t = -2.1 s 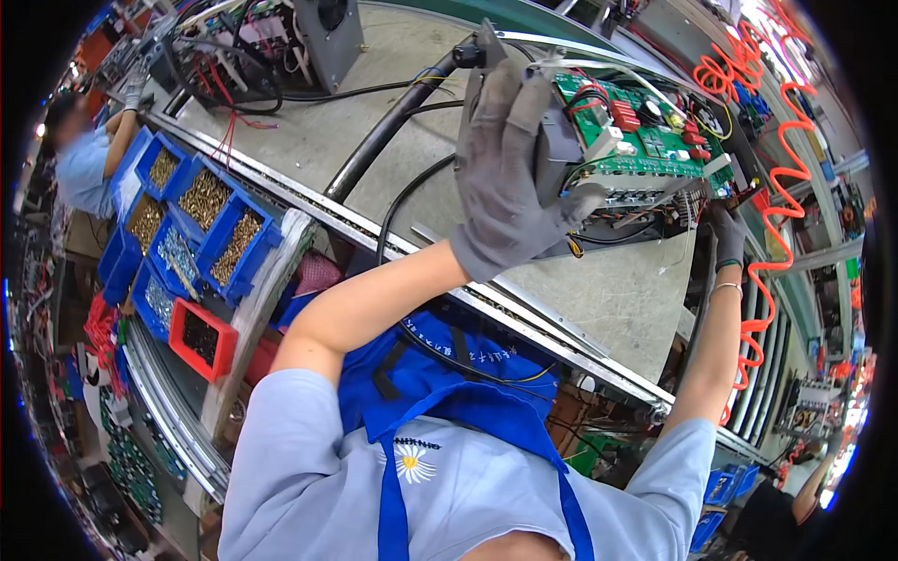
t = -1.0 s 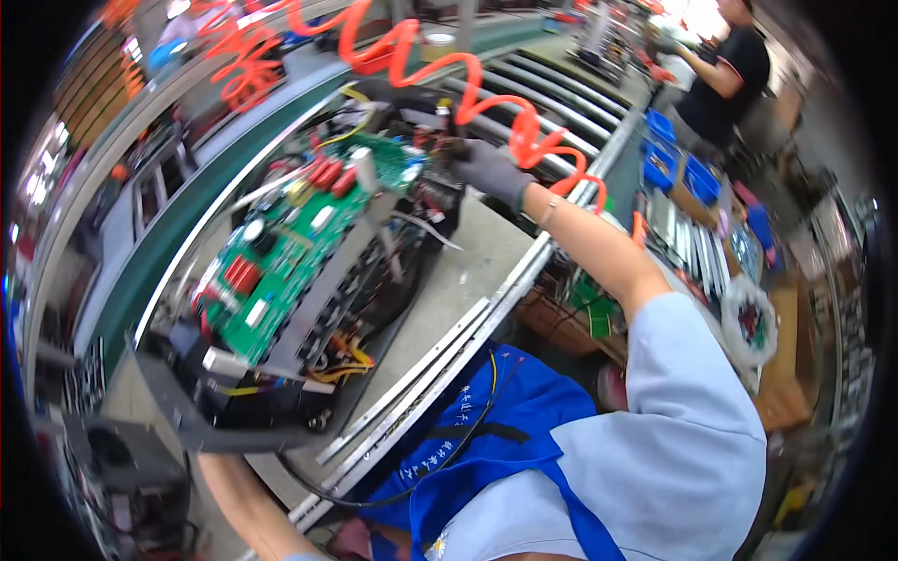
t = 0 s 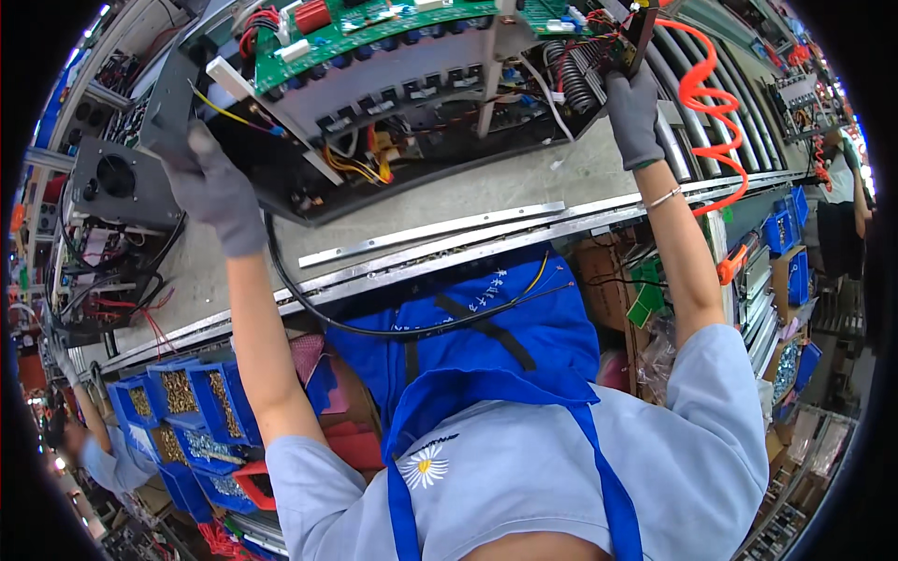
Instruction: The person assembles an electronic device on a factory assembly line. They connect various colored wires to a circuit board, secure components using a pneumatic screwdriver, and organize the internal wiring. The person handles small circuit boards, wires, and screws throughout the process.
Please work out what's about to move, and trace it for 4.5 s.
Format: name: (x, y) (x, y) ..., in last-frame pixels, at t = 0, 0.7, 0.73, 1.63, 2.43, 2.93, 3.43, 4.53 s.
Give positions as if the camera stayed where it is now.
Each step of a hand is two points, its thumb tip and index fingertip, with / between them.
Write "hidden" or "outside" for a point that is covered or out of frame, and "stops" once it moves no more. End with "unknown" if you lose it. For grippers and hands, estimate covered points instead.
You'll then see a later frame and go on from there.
open electronic device chassis: (386, 84) (361, 86) (366, 81) (389, 75) stops
white cable with connector: (547, 98) (547, 98) (547, 98) (547, 98) (479, 125) (499, 149) (493, 122) (493, 122)
left hand: (200, 124)/(184, 125) (241, 202)/(200, 208) (280, 214)/(234, 211) (483, 129)/(481, 125) (501, 146)/(483, 121) (534, 229)/(536, 200) (517, 258)/(519, 234) (513, 258)/(514, 236)
right hand: (611, 71)/(613, 57) (583, 89)/(597, 64) (584, 99)/(600, 74) (541, 167)/(539, 148) (515, 134)/(518, 149) (579, 183)/(585, 170) (762, 429)/(756, 434) (797, 437)/(798, 438)

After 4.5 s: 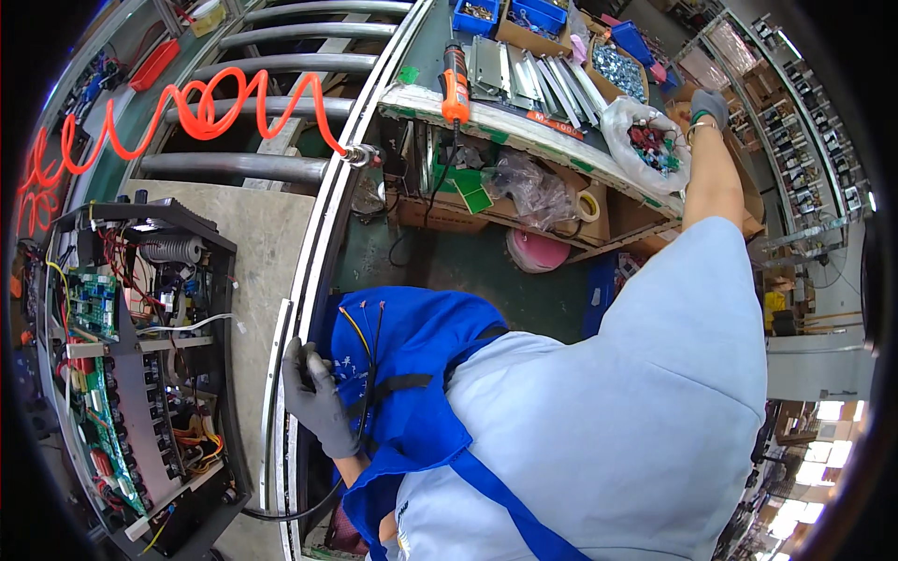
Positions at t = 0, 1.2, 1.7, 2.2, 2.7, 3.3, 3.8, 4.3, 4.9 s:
small green circuit board with wired ferrite ring: hidden (259, 277) (249, 312) (289, 296) (235, 322) (225, 301) (223, 298) (225, 294) (229, 294)
left hand: (312, 354)/(298, 339) (292, 305)/(213, 290) (244, 335)/(233, 308) (301, 303)/(278, 275) (247, 313)/(225, 310) (237, 300)/(210, 298) (235, 291)/(210, 291) (239, 294)/(211, 289) (284, 287)/(229, 298)
right hand: (697, 89)/(698, 88) (262, 214)/(236, 219) (266, 304)/(283, 310) (302, 280)/(326, 294) (234, 288)/(252, 283) (223, 274)/(230, 285) (222, 279)/(233, 284) (222, 281)/(233, 287) (232, 253)/(234, 260)

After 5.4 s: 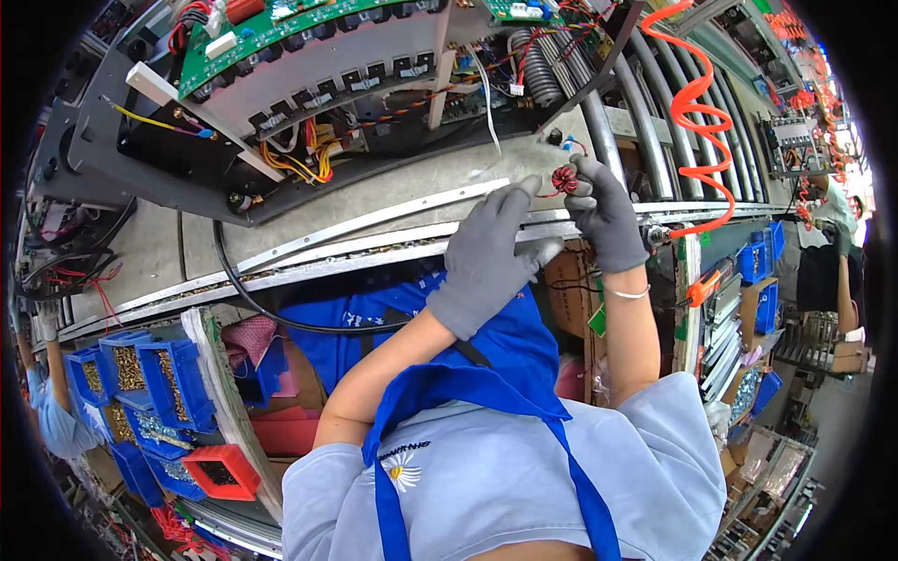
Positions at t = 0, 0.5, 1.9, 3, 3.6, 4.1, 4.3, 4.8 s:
small green circuit board with wired ferrite ring: (560, 142) (543, 151) hidden hidden hidden (546, 150) stops
left hand: (556, 241)/(532, 180) (514, 187)/(512, 147) (498, 168)/(482, 130) (504, 175)/(486, 128) (506, 181)/(485, 129) (459, 161)/(453, 123) (457, 190)/(465, 156) (595, 191)/(594, 129)
right hand: (581, 160)/(571, 160) (585, 191)/(582, 192) (505, 119)/(510, 116) (503, 116)/(503, 107) (498, 126)/(501, 117) (477, 148)/(482, 122) (477, 199)/(474, 164) (550, 184)/(566, 154)

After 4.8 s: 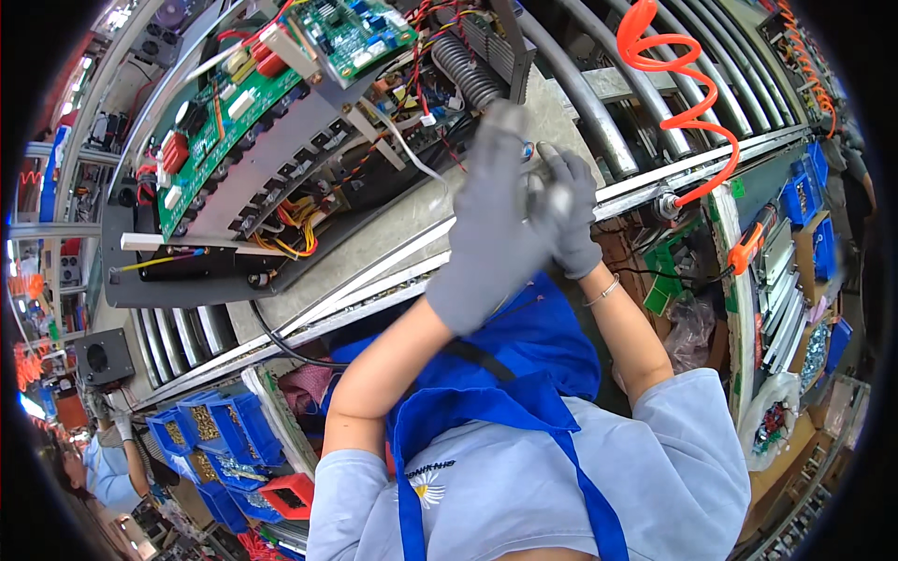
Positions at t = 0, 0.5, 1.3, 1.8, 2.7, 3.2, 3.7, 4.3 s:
twisted multicolored wire harness: (362, 161) (362, 161) (362, 161) (362, 161) (362, 161) (402, 167) (520, 163) (578, 125)
red and black wire with white plug: (420, 93) (469, 56) (418, 84) (428, 78) (416, 88) stops
left hand: (553, 191)/(525, 124) (501, 94)/(484, 64) (466, 270)/(461, 239) (447, 289)/(444, 262) (447, 260)/(439, 230) (453, 273)/(440, 240) (354, 305)/(372, 266) (449, 278)/(479, 246)
right hand: (535, 183)/(541, 147) (532, 185)/(536, 151) (554, 138)/(549, 97) (455, 44)/(439, 56) (453, 120)/(455, 91) (473, 111)/(468, 128) (495, 235)/(494, 245) (562, 134)/(524, 129)

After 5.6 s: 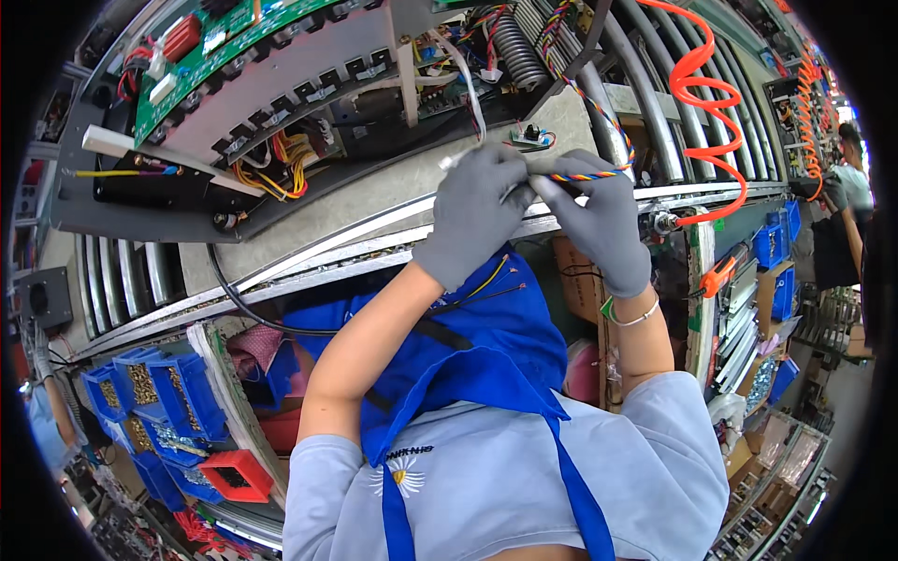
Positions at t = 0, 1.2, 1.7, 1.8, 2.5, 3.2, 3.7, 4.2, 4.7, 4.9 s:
small green circuit board with wired ferrite ring: (530, 137) (530, 137) (530, 137) (530, 137) (530, 137) (530, 137) (530, 137) (495, 127) (479, 132) (496, 122)
twisted multicolored wire harness: (617, 140) (508, 121) (484, 120) (485, 119) (451, 119) (480, 119) (546, 109) (540, 95) (528, 82) (535, 86)
left hand: (530, 186)/(530, 168) (461, 88)/(465, 80) (457, 87)/(455, 77) (456, 87)/(455, 76) (440, 88)/(435, 82) (462, 101)/(456, 93) (487, 139)/(500, 115) (502, 155)/(496, 152) (472, 111)/(463, 102) (477, 121)/(485, 119)
right hand: (543, 180)/(538, 167) (559, 150)/(556, 137) (557, 150)/(556, 137) (557, 149)/(555, 138) (553, 147)/(549, 133) (564, 117)/(568, 93) (561, 147)/(553, 115) (526, 120)/(514, 126) (540, 119)/(521, 122) (512, 115)/(493, 125)

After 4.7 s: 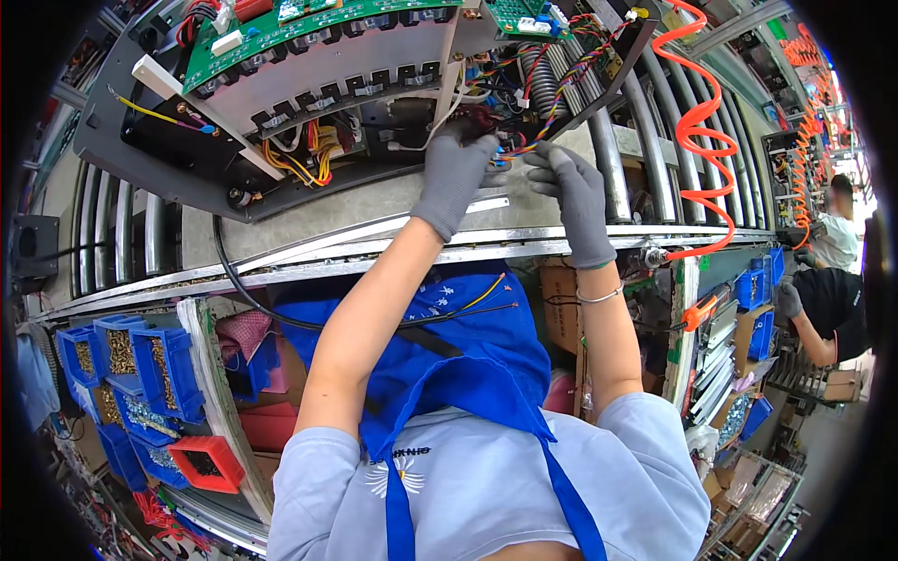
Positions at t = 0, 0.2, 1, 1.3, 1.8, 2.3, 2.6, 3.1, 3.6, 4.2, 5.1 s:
small green circuit board with wired ferrite ring: (498, 154) (516, 147) (523, 151) (526, 153) (511, 148) (520, 163) (520, 163) (520, 163) hidden hidden hidden
twisted multicolored wire harness: (550, 115) (555, 120) (540, 117) (511, 112) (497, 94) (497, 84) (504, 78) stops
yellow-green ground wire: hidden hidden hidden hidden hidden hidden hidden hidden (486, 112) (442, 123) (432, 134)
left hand: (496, 134)/(487, 124) (500, 143)/(505, 142) (519, 177)/(523, 168) (504, 140)/(510, 139) (494, 131)/(484, 124) (463, 143)/(450, 116) (466, 142)/(454, 119) (473, 142)/(466, 121) (461, 128)/(462, 132) (440, 138)/(433, 126) (428, 157)/(428, 149)
right hand: (557, 151)/(537, 151) (531, 143)/(511, 150) (536, 162)/(550, 130) (540, 146)/(531, 148) (494, 164)/(507, 138) (501, 99)/(505, 76) (465, 81)/(465, 78) (459, 77)/(455, 71) (517, 129)/(497, 129) (486, 192)/(482, 166) (458, 124)/(441, 134)

